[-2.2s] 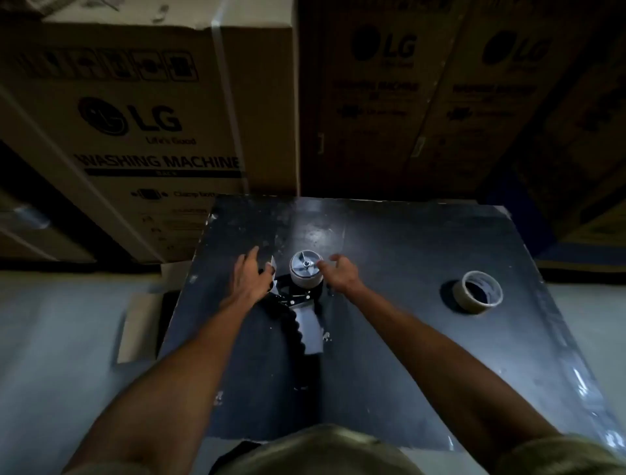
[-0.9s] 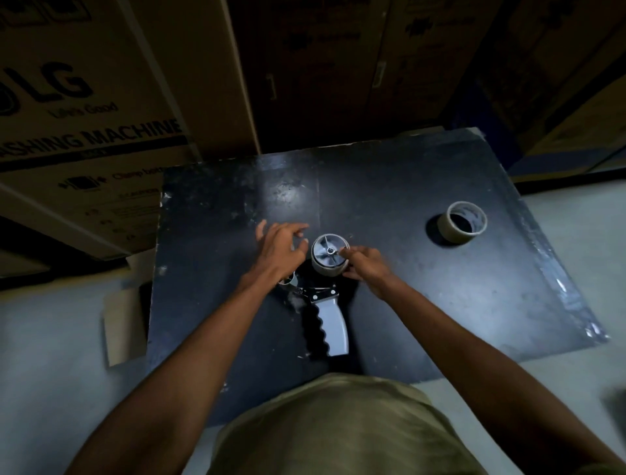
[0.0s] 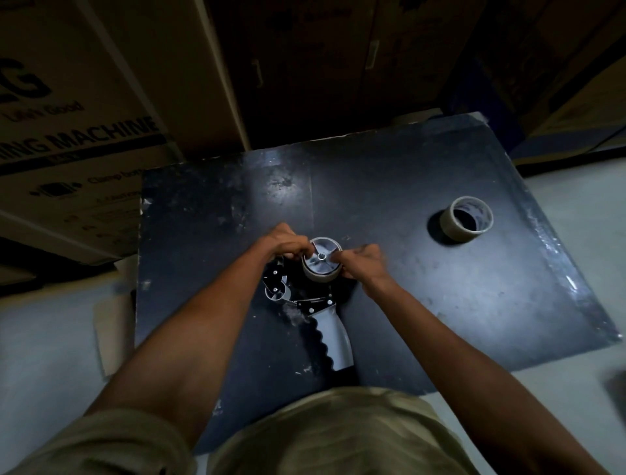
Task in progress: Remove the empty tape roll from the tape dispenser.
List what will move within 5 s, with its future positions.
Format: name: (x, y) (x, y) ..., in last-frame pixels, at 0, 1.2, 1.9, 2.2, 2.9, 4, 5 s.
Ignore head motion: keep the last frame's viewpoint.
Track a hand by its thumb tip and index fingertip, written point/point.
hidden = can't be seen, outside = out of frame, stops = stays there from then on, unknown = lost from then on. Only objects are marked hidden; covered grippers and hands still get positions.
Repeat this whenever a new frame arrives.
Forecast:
left hand: (311, 256)/(303, 253) (311, 255)/(303, 253) (304, 281)/(308, 237) (307, 274)/(304, 259) (303, 271)/(299, 264) (300, 272)/(297, 262) (303, 275)/(302, 262)
right hand: (328, 260)/(338, 268) (333, 256)/(343, 264) (310, 269)/(332, 239) (306, 282)/(326, 243) (309, 267)/(330, 244) (308, 266)/(326, 239) (309, 273)/(326, 236)

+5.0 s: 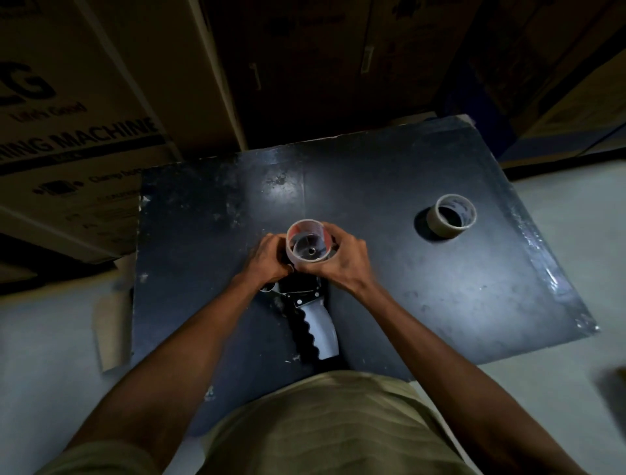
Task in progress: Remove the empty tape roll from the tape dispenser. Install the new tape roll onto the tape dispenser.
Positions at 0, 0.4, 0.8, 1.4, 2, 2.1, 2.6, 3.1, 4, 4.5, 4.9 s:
grey and black tape dispenser: (300, 291) (302, 289) (304, 290) (304, 290) (304, 290) (304, 290) (299, 302) (299, 289) (334, 294) (340, 298) (345, 302)
empty tape core with red lining: (309, 242) (365, 247) (481, 293) (507, 296) stops
left hand: (293, 268)/(293, 256) (316, 252)/(319, 222) (403, 293)/(410, 260) (402, 292)/(408, 269) (319, 290)/(327, 278) (299, 301)/(308, 293) (268, 335)/(271, 322) (243, 295)/(267, 297) (279, 252)/(288, 264) (285, 255)/(302, 273) (295, 270)/(322, 280)
right hand: (297, 265)/(314, 230) (348, 267)/(376, 242) (462, 303)/(495, 294) (483, 292)/(536, 287) (347, 298)/(344, 308) (328, 308)/(329, 324) (292, 329)/(293, 330) (300, 303)/(295, 320) (336, 303)/(319, 320) (336, 301)/(322, 317) (336, 292)/(325, 314)

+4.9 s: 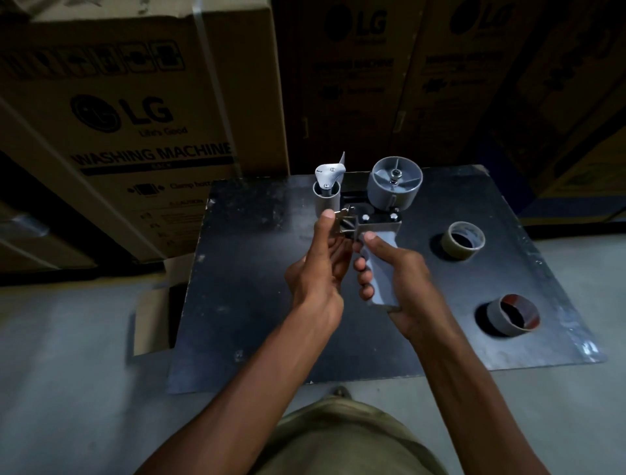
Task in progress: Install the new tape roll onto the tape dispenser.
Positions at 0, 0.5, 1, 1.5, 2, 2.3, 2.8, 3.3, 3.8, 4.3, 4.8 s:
grey and black tape dispenser: (369, 221) (367, 225) (349, 255) (344, 264) stops
brown packing tape roll: (463, 240) (463, 240) (463, 240) (463, 240) (463, 238) (434, 237) (390, 223) (386, 217) (386, 220) (377, 225) (376, 227)
left hand: (337, 215)/(351, 240) (329, 224)/(348, 247) (272, 269)/(293, 274) (291, 255)/(311, 261) (322, 228)/(341, 236) (373, 221)/(384, 228) (396, 234)/(382, 197) (381, 196)/(385, 215) (379, 203)/(383, 196) (366, 200)/(386, 222) (382, 207)/(379, 203)
right hand: (362, 234)/(353, 249) (359, 239)/(352, 252) (341, 280)/(342, 284) (331, 283)/(337, 289) (451, 262)/(461, 248) (428, 237)/(434, 242) (404, 204)/(386, 210) (392, 205)/(382, 209) (392, 209)/(381, 213) (376, 236)/(369, 219) (372, 247)/(367, 219)

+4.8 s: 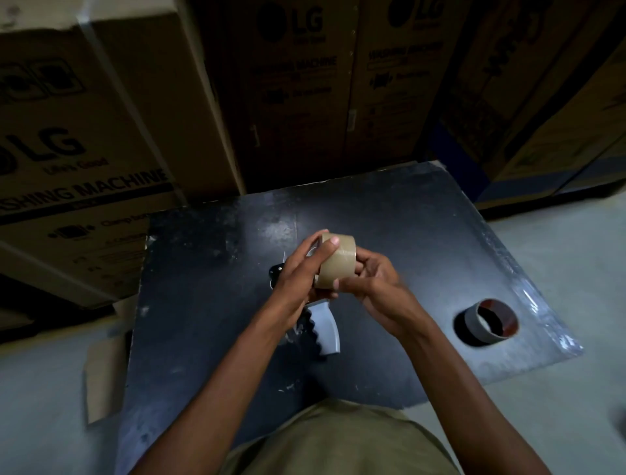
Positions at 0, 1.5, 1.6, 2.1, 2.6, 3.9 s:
brown packing tape roll: (335, 261) (335, 258) (339, 250) (342, 257) (348, 270) (326, 245)
left hand: (339, 241)/(335, 232) (314, 228)/(323, 240) (322, 243)/(331, 245) (316, 246)/(330, 238) (341, 269)/(337, 248) (297, 257)/(301, 257)
right hand: (334, 285)/(325, 253) (342, 263)/(341, 263) (347, 253)/(342, 254) (350, 244)/(336, 258) (348, 242)/(345, 276) (325, 273)/(331, 231)

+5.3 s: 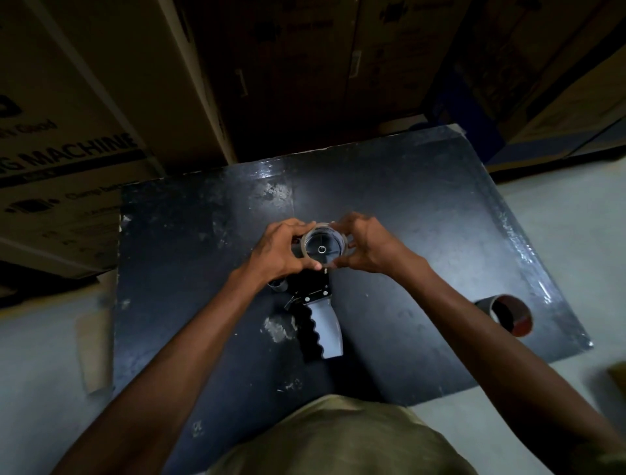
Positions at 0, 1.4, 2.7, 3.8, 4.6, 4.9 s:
grey and black tape dispenser: (310, 291) (310, 291) (310, 291) (303, 294) (298, 295) (296, 294)
brown packing tape roll: (323, 246) (323, 250) (322, 252) (313, 252) (306, 253) (303, 251)
left hand: (321, 269)/(313, 222) (322, 273)/(312, 231) (308, 274)/(298, 266) (289, 289)/(284, 290) (265, 311)/(261, 313) (254, 310)/(252, 312)
right hand: (332, 265)/(329, 231) (331, 272)/(331, 231) (325, 275)/(352, 254) (302, 307)/(320, 296) (299, 308)/(321, 291) (298, 305)/(320, 286)

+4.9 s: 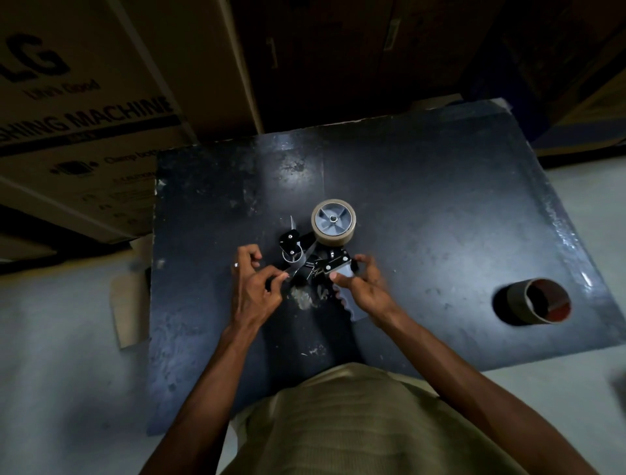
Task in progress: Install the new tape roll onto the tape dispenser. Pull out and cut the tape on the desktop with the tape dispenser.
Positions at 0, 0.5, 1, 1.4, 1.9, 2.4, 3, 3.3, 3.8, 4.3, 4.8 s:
grey and black tape dispenser: (325, 263) (323, 261) (322, 259) (323, 258) (325, 258) (327, 258) (327, 261) (337, 260) (345, 247) (337, 250) (345, 272)
brown packing tape roll: (334, 221) (332, 220) (332, 218) (334, 217) (338, 218) (339, 220) (341, 225) (354, 230) (348, 207) (336, 210) (342, 231)
left hand: (283, 276)/(281, 278) (272, 270)/(270, 273) (273, 257)/(273, 257) (275, 254)/(281, 223) (282, 240)/(281, 236) (285, 232)/(280, 236) (270, 245)/(280, 226) (271, 263)/(266, 237) (281, 308)/(272, 276) (282, 327)/(274, 290) (288, 329)/(278, 293)
right hand: (326, 275)/(348, 258) (328, 273)/(349, 255) (314, 271)/(315, 264) (312, 269)/(316, 265) (306, 262)/(314, 254) (329, 275)/(348, 273) (325, 281)/(327, 284) (335, 276)/(333, 281) (340, 277)/(346, 289) (334, 281)/(348, 279) (340, 304)/(355, 304)

